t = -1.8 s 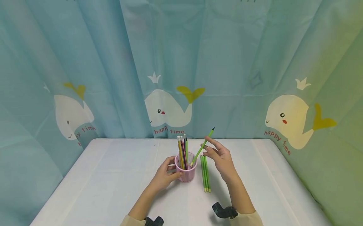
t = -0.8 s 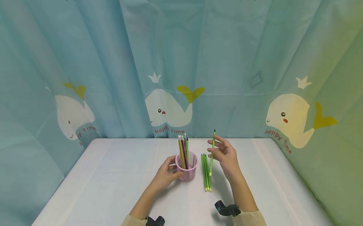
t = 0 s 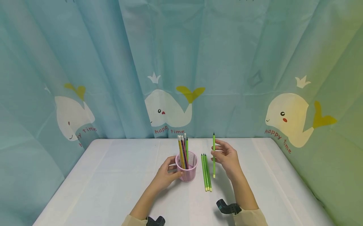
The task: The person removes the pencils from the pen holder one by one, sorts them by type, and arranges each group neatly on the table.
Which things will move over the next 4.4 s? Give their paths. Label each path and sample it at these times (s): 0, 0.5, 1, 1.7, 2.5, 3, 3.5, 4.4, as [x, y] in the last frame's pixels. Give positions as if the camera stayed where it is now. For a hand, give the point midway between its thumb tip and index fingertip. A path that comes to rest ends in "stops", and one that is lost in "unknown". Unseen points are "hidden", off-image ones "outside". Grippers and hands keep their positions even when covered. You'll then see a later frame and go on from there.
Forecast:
green pencil: [214, 155] [216, 158] [216, 160] [214, 166] [210, 170] stops
right hand: [213, 146] [214, 149] [215, 152] [213, 157] [212, 160] [211, 158] [200, 153] [186, 152]

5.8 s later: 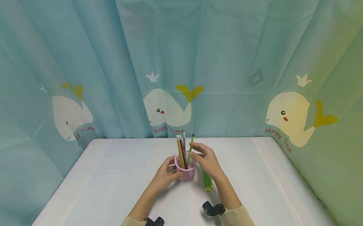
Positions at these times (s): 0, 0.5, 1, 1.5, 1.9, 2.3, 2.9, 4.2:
green pencil: [190, 153] [194, 150] [198, 145] [202, 144] [206, 146] [209, 147] [213, 148] [214, 164]
right hand: [190, 149] [195, 145] [200, 141] [205, 140] [207, 140] [211, 139] [215, 140] [213, 154]

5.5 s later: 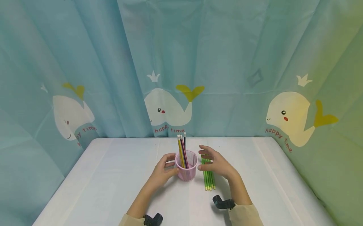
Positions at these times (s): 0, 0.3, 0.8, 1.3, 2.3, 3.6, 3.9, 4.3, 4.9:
yellow pencil with white eraser: [181, 154] [181, 154] [181, 154] [181, 154] [178, 156] [167, 148] [156, 144] [152, 148] [146, 155]
left hand: [177, 162] [173, 158] [172, 153] [179, 151] [177, 154] [166, 144] [158, 142] [153, 143] [146, 146]
right hand: [198, 157] [191, 160] [189, 164] stops

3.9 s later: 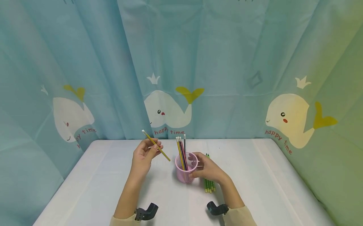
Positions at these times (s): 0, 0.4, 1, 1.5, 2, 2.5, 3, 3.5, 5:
yellow pencil with white eraser: [156, 146] [152, 149] [146, 156] [142, 164] [140, 167] [138, 172] stops
left hand: [157, 144] [153, 145] [146, 148] [143, 153] [142, 159] [140, 164] [140, 166] [141, 166] [178, 158]

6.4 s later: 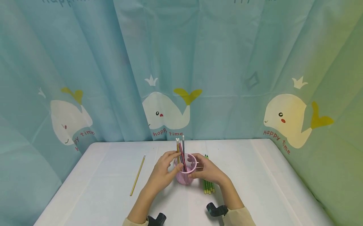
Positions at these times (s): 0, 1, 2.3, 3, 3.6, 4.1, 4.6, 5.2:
yellow pencil with white eraser: [180, 157] [176, 154] [163, 150] [153, 157] [146, 159] [144, 163] [143, 166] [142, 171]
left hand: [182, 160] [178, 155] [164, 148] [155, 148] [150, 146] [149, 152] [147, 155] [148, 160]

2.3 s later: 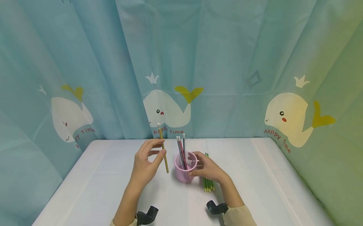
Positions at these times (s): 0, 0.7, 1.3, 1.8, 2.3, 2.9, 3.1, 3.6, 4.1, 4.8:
yellow pencil with white eraser: [163, 148] [153, 155] [147, 157] [145, 161] [144, 164] [143, 169] [142, 170] [142, 174] [141, 176] hidden
left hand: [165, 147] [156, 146] [150, 144] [149, 150] [148, 153] [148, 158] [148, 159] [147, 163] [146, 166] [150, 160]

